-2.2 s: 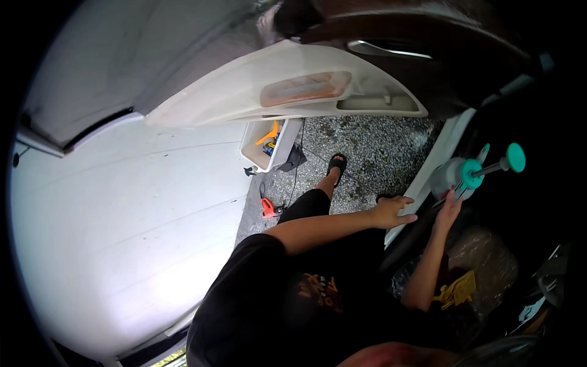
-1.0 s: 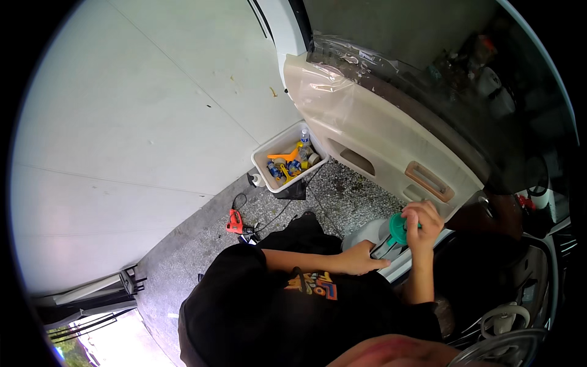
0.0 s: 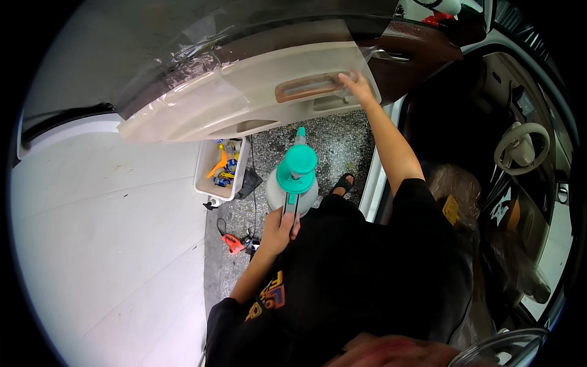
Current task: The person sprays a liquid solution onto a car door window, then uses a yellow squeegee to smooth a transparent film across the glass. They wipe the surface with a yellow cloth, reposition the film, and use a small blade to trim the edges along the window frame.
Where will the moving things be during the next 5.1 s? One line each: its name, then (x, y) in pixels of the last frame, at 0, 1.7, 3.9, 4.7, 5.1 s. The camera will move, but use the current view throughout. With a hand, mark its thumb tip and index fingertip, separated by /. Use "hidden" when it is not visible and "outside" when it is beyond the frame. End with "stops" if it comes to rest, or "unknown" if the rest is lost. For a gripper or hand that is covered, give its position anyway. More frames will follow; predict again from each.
pump spray bottle with teal top: (293, 184) (188, 143) (176, 161) (443, 145) (433, 134)
clear plastic film liner: (229, 78) hidden (191, 20) (206, 83) (206, 83)
left hand: (292, 211)/(296, 222) (177, 167)/(191, 167) (169, 170)/(184, 177) (418, 157)/(414, 149) (310, 179)/(306, 177)

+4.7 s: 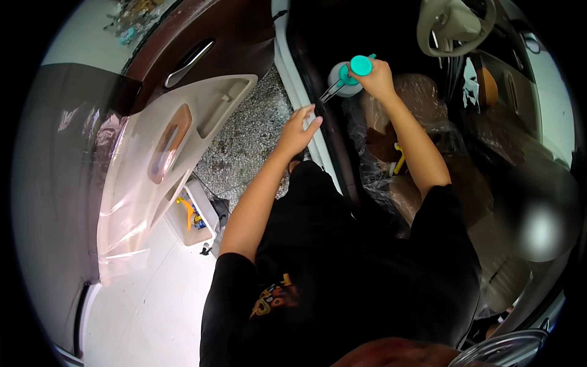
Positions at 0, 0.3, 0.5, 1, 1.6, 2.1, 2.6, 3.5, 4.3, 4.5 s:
pump spray bottle with teal top: (346, 80) (342, 59) (338, 57) (338, 57) (338, 57) (338, 57) (338, 57) (338, 57) (332, 63) (309, 97)
dark window tint film: (64, 174) (64, 174) (64, 174) (74, 254) (68, 251) (74, 262) (69, 258) (36, 182) (72, 195) (72, 195)
clear plastic film liner: (115, 183) (115, 183) (115, 183) (115, 183) (137, 193) (170, 151) (179, 145) (375, 135) hidden hidden
left hand: (317, 123)/(310, 112) (237, 209)/(235, 207) (223, 227)/(219, 226) (91, 297)/(83, 297) (73, 298)/(66, 299) (72, 298)/(66, 297) (70, 258)/(64, 255) (74, 185)/(63, 173) (302, 154)/(297, 143) (325, 132)/(303, 121)
right hand: (347, 69)/(354, 68) (359, 48)/(365, 53) (369, 40)/(369, 41) (156, 208)/(164, 205) (157, 209)/(157, 209) (180, 182)/(181, 183) (175, 160)/(184, 140) (415, 155)/(418, 156) (343, 72)/(338, 61) (312, 84)/(317, 73)

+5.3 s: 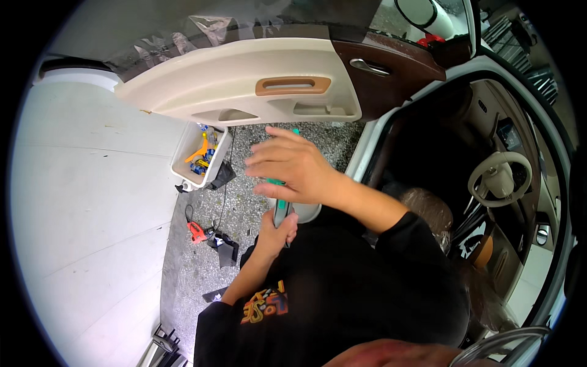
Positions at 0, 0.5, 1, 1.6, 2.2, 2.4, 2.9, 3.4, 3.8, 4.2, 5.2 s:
pump spray bottle with teal top: (295, 204) (298, 160) (310, 154) (323, 155) (218, 142) (186, 135) (181, 139) (352, 112) (245, 114) (150, 135) (227, 122)
dark window tint film: (216, 18) (216, 18) (273, 15) outside outside outside outside outside outside outside outside
left hand: (296, 214)/(293, 217) (309, 173)/(309, 181) (319, 169)/(324, 174) (341, 195)/(333, 189) (221, 172)/(229, 164) (187, 156)/(196, 149) (186, 168)/(194, 161) (310, 161)/(327, 158) (229, 161)/(245, 152) (144, 149)/(154, 143) (223, 146)/(234, 141)
right hand: (266, 179)/(261, 168) (383, 38)/(373, 34) (370, 35)/(363, 34) outside outside outside outside outside outside outside outside

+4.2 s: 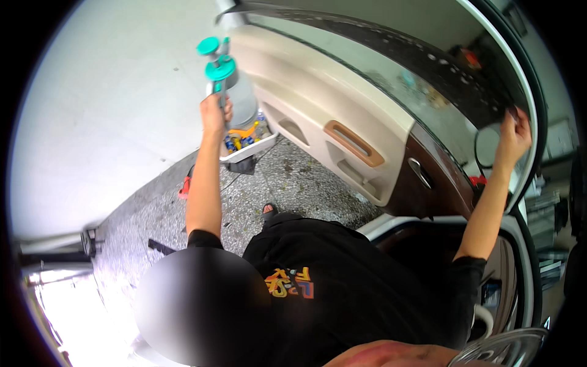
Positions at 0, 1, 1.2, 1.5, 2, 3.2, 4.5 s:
pump spray bottle with teal top: (230, 90) (303, 131) (205, 133) (223, 127) (290, 127) (412, 263) (386, 244)
dark window tint film: (404, 32) (405, 50) (388, 56) (370, 37) (370, 37) (370, 37) (337, 28)
left hand: (216, 94)/(226, 98) (274, 147)/(284, 150) (195, 164)/(205, 163) (192, 173)/(204, 176) (184, 134)/(207, 150) (311, 225)/(316, 220) (247, 36)/(246, 37)
right hand: (510, 108)/(510, 104) (501, 114)/(500, 106) (477, 159)/(477, 149) (373, 204)/(369, 203) (322, 241)/(322, 242) (398, 262)/(397, 262) (318, 115)/(310, 115)

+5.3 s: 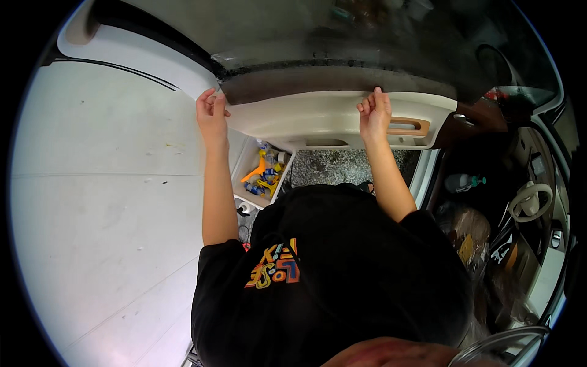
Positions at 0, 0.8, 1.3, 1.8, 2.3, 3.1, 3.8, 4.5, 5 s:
dark window tint film: (339, 46) (349, 35) (354, 35) (349, 33) (354, 30) (352, 34) (353, 33) (360, 36) (365, 46)
left hand: (220, 96)/(216, 93) (277, 72)/(239, 62) (289, 59)/(241, 56) (285, 59)/(238, 60) (280, 57)/(243, 65) (286, 49)/(243, 59) (246, 59)/(222, 64) (235, 57)/(214, 67) (231, 59)/(211, 68)
right hand: (379, 89)/(378, 100) (387, 100)/(386, 109) (386, 94)/(384, 105) (382, 91)/(382, 102) (393, 98)/(386, 101) (458, 102)/(450, 97) (479, 95)/(475, 94) (473, 95)/(471, 92) (474, 97)/(471, 94)

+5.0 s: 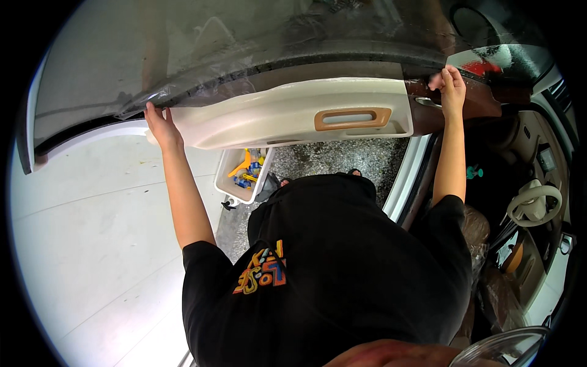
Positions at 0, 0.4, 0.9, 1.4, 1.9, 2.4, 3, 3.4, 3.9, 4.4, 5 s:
dark window tint film: (275, 41) (276, 43) (281, 38) (256, 34) (230, 42) (227, 37) (229, 44) (234, 44) (224, 40) (201, 36) (214, 39)
left hand: (148, 103)/(147, 106) (148, 101)/(146, 104) (162, 96)/(151, 105) (158, 94)/(147, 105) (170, 98)/(159, 105) (163, 94)/(153, 102) (172, 91)/(169, 89) (169, 85)/(158, 87) (161, 103)/(150, 107) (181, 86)/(157, 95) (188, 80)/(166, 92)
right hand: (444, 71)/(441, 67) (438, 69)/(435, 67) (428, 64)/(437, 60) (364, 52)/(344, 61) (325, 61)/(311, 65) (321, 59)/(317, 63) (328, 53)/(319, 58) (345, 49)/(334, 57) (298, 65)/(288, 75) (239, 59)/(231, 73) (258, 59)/(245, 71)

